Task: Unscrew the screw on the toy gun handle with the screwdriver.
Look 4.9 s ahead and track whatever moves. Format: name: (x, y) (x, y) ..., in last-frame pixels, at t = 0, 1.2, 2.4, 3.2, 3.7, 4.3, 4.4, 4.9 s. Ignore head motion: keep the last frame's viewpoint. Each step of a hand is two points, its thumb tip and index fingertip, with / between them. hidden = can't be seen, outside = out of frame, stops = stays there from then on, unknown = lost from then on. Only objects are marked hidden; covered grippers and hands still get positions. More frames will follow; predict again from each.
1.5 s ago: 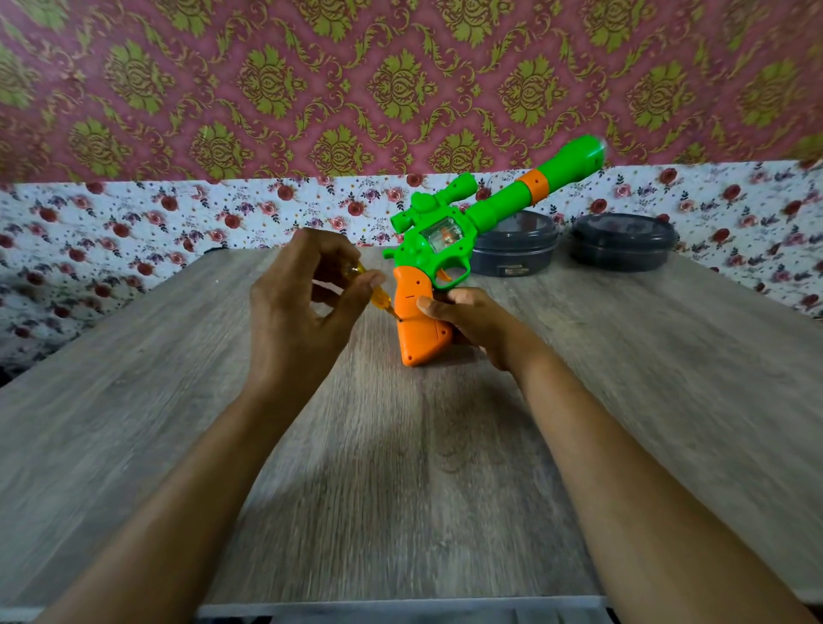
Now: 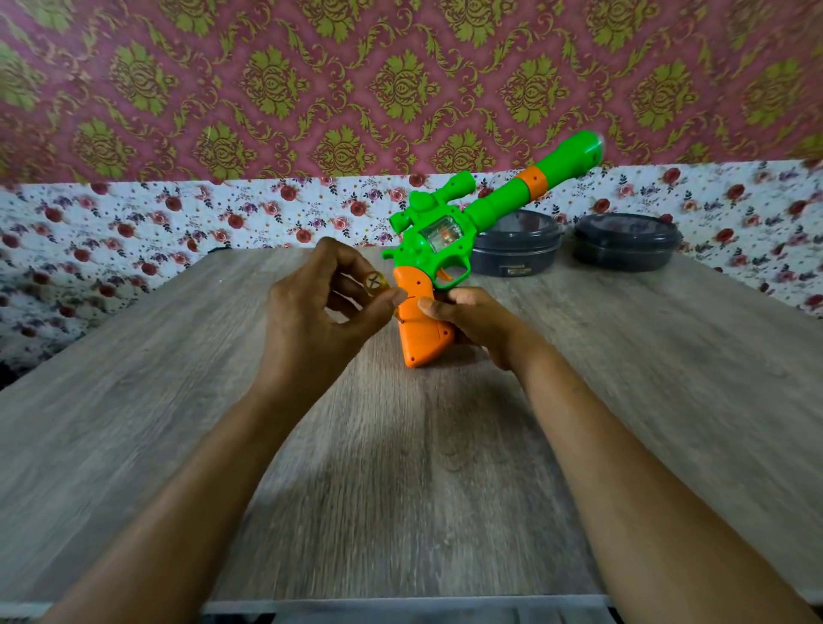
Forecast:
green and orange toy gun: (444, 235) (345, 228) (274, 264) (364, 217) (436, 203) (450, 224) stops
yellow screwdriver: (381, 288) (346, 371) (342, 362) (345, 361) (326, 267) (361, 280) (366, 286) (373, 292)
orange battery cover: (420, 333) (380, 344) hidden (400, 323) (423, 312) (418, 319) stops
left hand: (405, 288)/(369, 275) (361, 326)/(386, 328) (355, 317)/(371, 302) (362, 324)/(388, 320) (344, 266)/(359, 264) (349, 267)/(333, 203) (358, 272)/(346, 211) (368, 281)/(352, 214)
right hand: (417, 302)/(410, 294) (365, 313)/(382, 298) (360, 293)/(346, 246) (393, 299)/(400, 287) (421, 288)/(416, 283) (420, 293)/(415, 294) stops

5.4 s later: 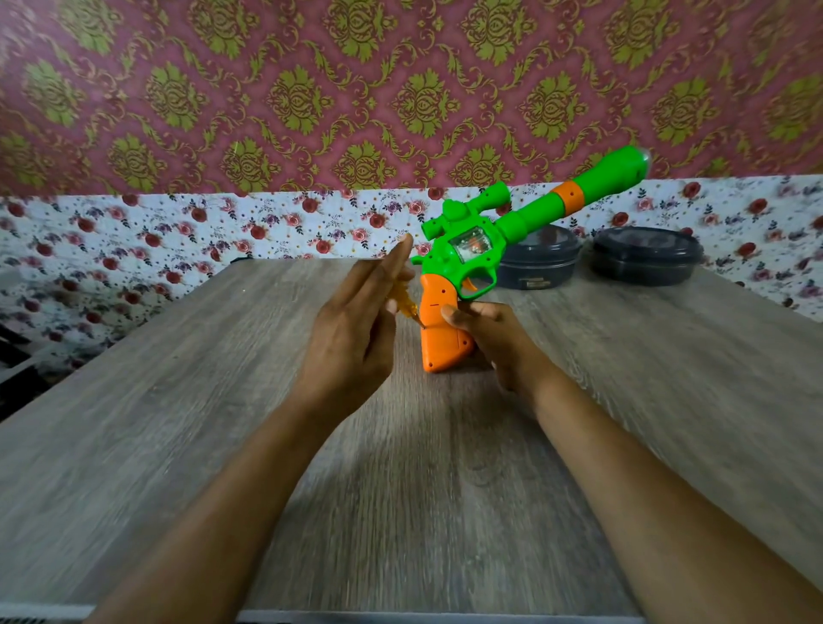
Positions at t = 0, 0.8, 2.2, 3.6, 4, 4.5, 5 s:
left hand: (389, 294)/(401, 232) (403, 292)/(419, 253) (393, 283)/(399, 243) (424, 296)/(402, 278) (405, 290)/(408, 256) (392, 278)/(399, 250) (409, 290)/(367, 292)

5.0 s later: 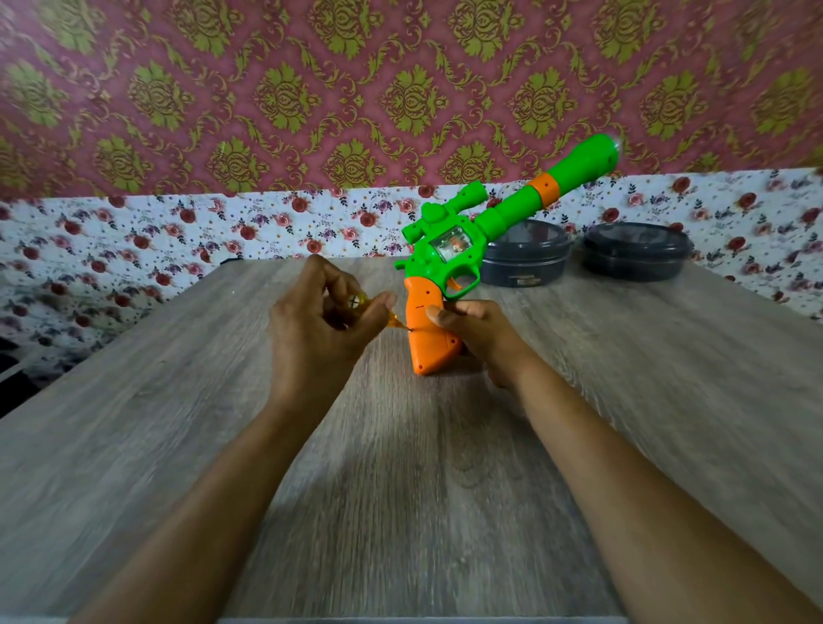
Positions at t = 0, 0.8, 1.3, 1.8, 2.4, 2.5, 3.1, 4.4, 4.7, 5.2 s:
green and orange toy gun: (451, 244) (455, 245) (435, 236) (304, 253) (295, 270) (316, 259) (380, 230) (436, 252) (436, 255) (437, 259)
yellow screwdriver: (386, 316) (374, 272) (295, 350) (321, 382) (283, 402) (293, 402) (307, 392) (292, 294) (302, 304) (283, 265)
orange battery cover: (428, 338) (429, 339) (420, 343) hidden hidden hidden (405, 336) (400, 350) stops
left hand: (393, 291)/(350, 294) (401, 299)/(367, 290) (329, 325)/(328, 333) (384, 337)/(392, 338) (376, 345)/(385, 345) (375, 347)/(385, 342) (390, 344)/(400, 341) (311, 318)/(313, 324) (312, 315)/(311, 323) (307, 290)/(319, 273)
right hand: (426, 310)/(424, 314) (423, 312)/(425, 326) (412, 316)/(416, 321) (384, 316)/(382, 290) (375, 322)/(367, 290) (379, 322)/(378, 299) (390, 317)/(403, 313) (403, 321)/(404, 318) (402, 320)/(406, 314) (406, 325)/(407, 322)

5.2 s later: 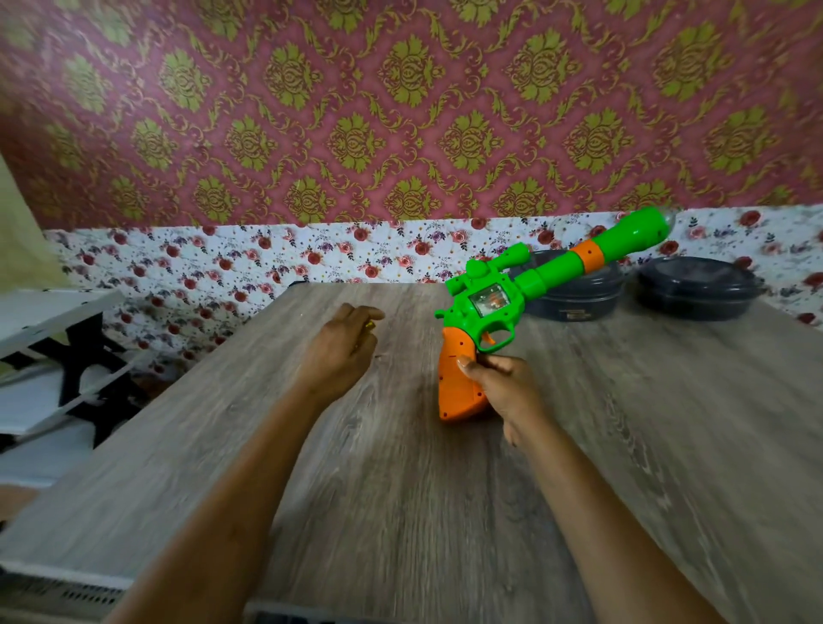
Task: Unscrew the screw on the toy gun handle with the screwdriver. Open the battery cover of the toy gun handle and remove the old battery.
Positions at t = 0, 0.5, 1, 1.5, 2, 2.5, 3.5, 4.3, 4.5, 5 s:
green and orange toy gun: (490, 300) (485, 306) (498, 324) (507, 314) (506, 308) (500, 306) (517, 303) (511, 306) stops
yellow screwdriver: (369, 325) (346, 359) (324, 391) stops
orange battery cover: (457, 386) (454, 403) (457, 428) (463, 416) (452, 412) (445, 407) (397, 382) (427, 352) (427, 358) (408, 358)
left hand: (373, 325)/(382, 309) (331, 386)/(335, 379) (333, 395)/(327, 382) (395, 385)/(387, 366) (455, 412)/(457, 380) (453, 410)/(451, 382) (385, 356)/(393, 358) (415, 350)/(419, 350) (412, 346)/(417, 346) (328, 384)/(318, 375)
right hand: (458, 360)/(459, 356) (457, 370)/(458, 365) (464, 390)/(468, 384) (468, 382)/(470, 372) (457, 386)/(460, 374) (459, 388)/(456, 374) (482, 368)/(475, 363) (477, 370)/(474, 369) stops

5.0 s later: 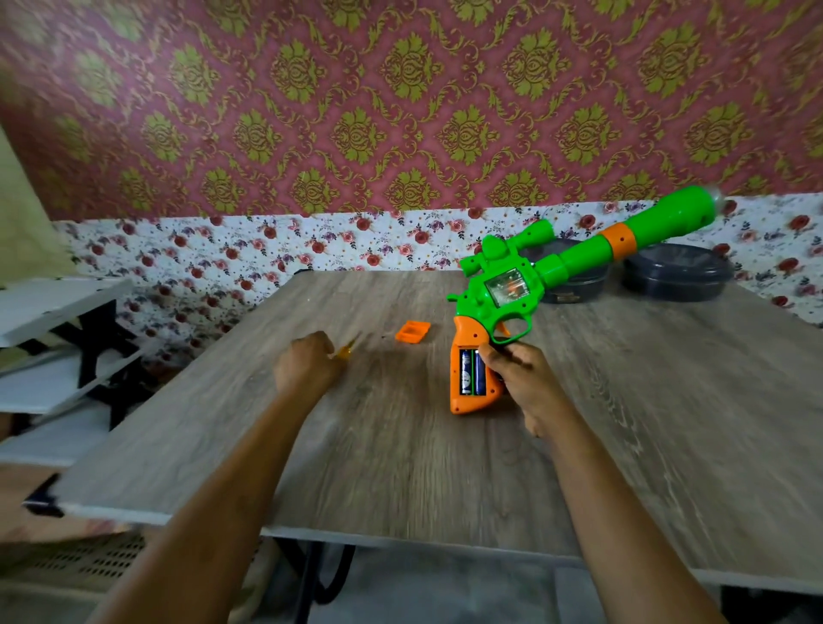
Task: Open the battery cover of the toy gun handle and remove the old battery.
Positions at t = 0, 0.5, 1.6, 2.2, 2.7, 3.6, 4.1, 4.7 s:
green and orange toy gun: (507, 287) (530, 267) (528, 278) (536, 277) (533, 273) (530, 280) (525, 282) (531, 272)
yellow screwdriver: (341, 352) (390, 294) (481, 311) (492, 318) (479, 322) (461, 327) (444, 337) (436, 297)
dark purple AA battery: (480, 373) (501, 355) (502, 356) (505, 353) (508, 355) (504, 357) (502, 358) (503, 351)
dark purple AA battery: (465, 372) (489, 355) (489, 356) (492, 353) (497, 358) (490, 358) (489, 359) (490, 352)
left hand: (339, 359)/(329, 352) (382, 294)/(360, 279) (476, 332)/(457, 309) (480, 336)/(470, 309) (506, 355)/(496, 337) (428, 309)/(424, 317) (420, 326)/(429, 330) (414, 302)/(418, 284)
right hand: (477, 345)/(472, 339) (499, 330)/(493, 323) (501, 333)/(489, 329) (505, 328)/(495, 328) (505, 331)/(493, 329) (500, 335)/(494, 331) (502, 336)/(496, 333) (502, 327)/(498, 329)

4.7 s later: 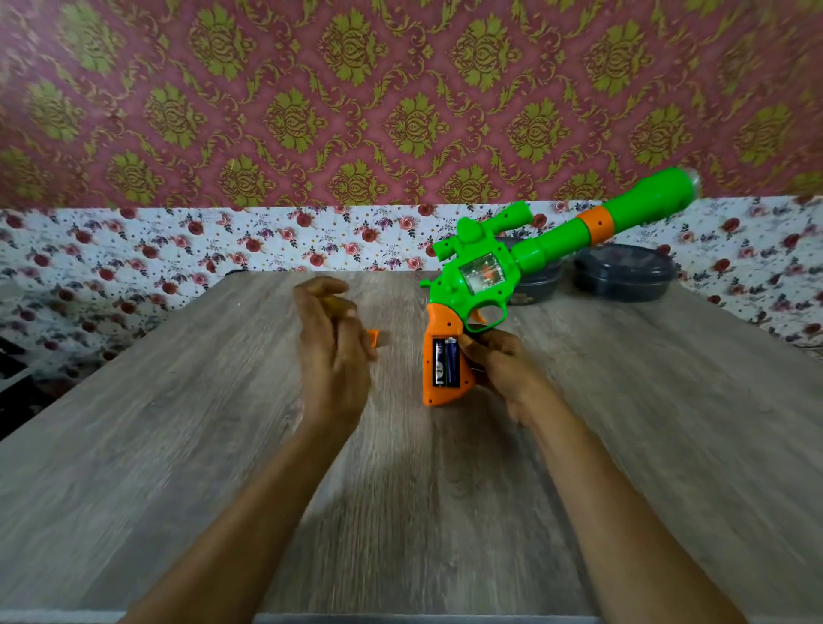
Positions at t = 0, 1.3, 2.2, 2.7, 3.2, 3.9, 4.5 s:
green and orange toy gun: (482, 273) (489, 282) (484, 281) (499, 286) (496, 288) (505, 286) (502, 294)
yellow screwdriver: (342, 309) (314, 411) (364, 291) (414, 336) stops
dark purple AA battery: (453, 362) (392, 356) (381, 356) stops
dark purple AA battery: (438, 363) (447, 363) (439, 364) (449, 359) (447, 363) (453, 352) (301, 502)
left hand: (346, 309)/(348, 287) (389, 354)/(381, 343) (380, 290)/(369, 260) (420, 306)/(407, 289) (414, 309)/(407, 296) (481, 416)/(477, 405) (419, 324)/(396, 318)
right hand: (452, 334)/(447, 337) (462, 338)/(450, 339) (454, 347)/(448, 348) (458, 344)/(454, 344) (460, 348)/(456, 345) stops

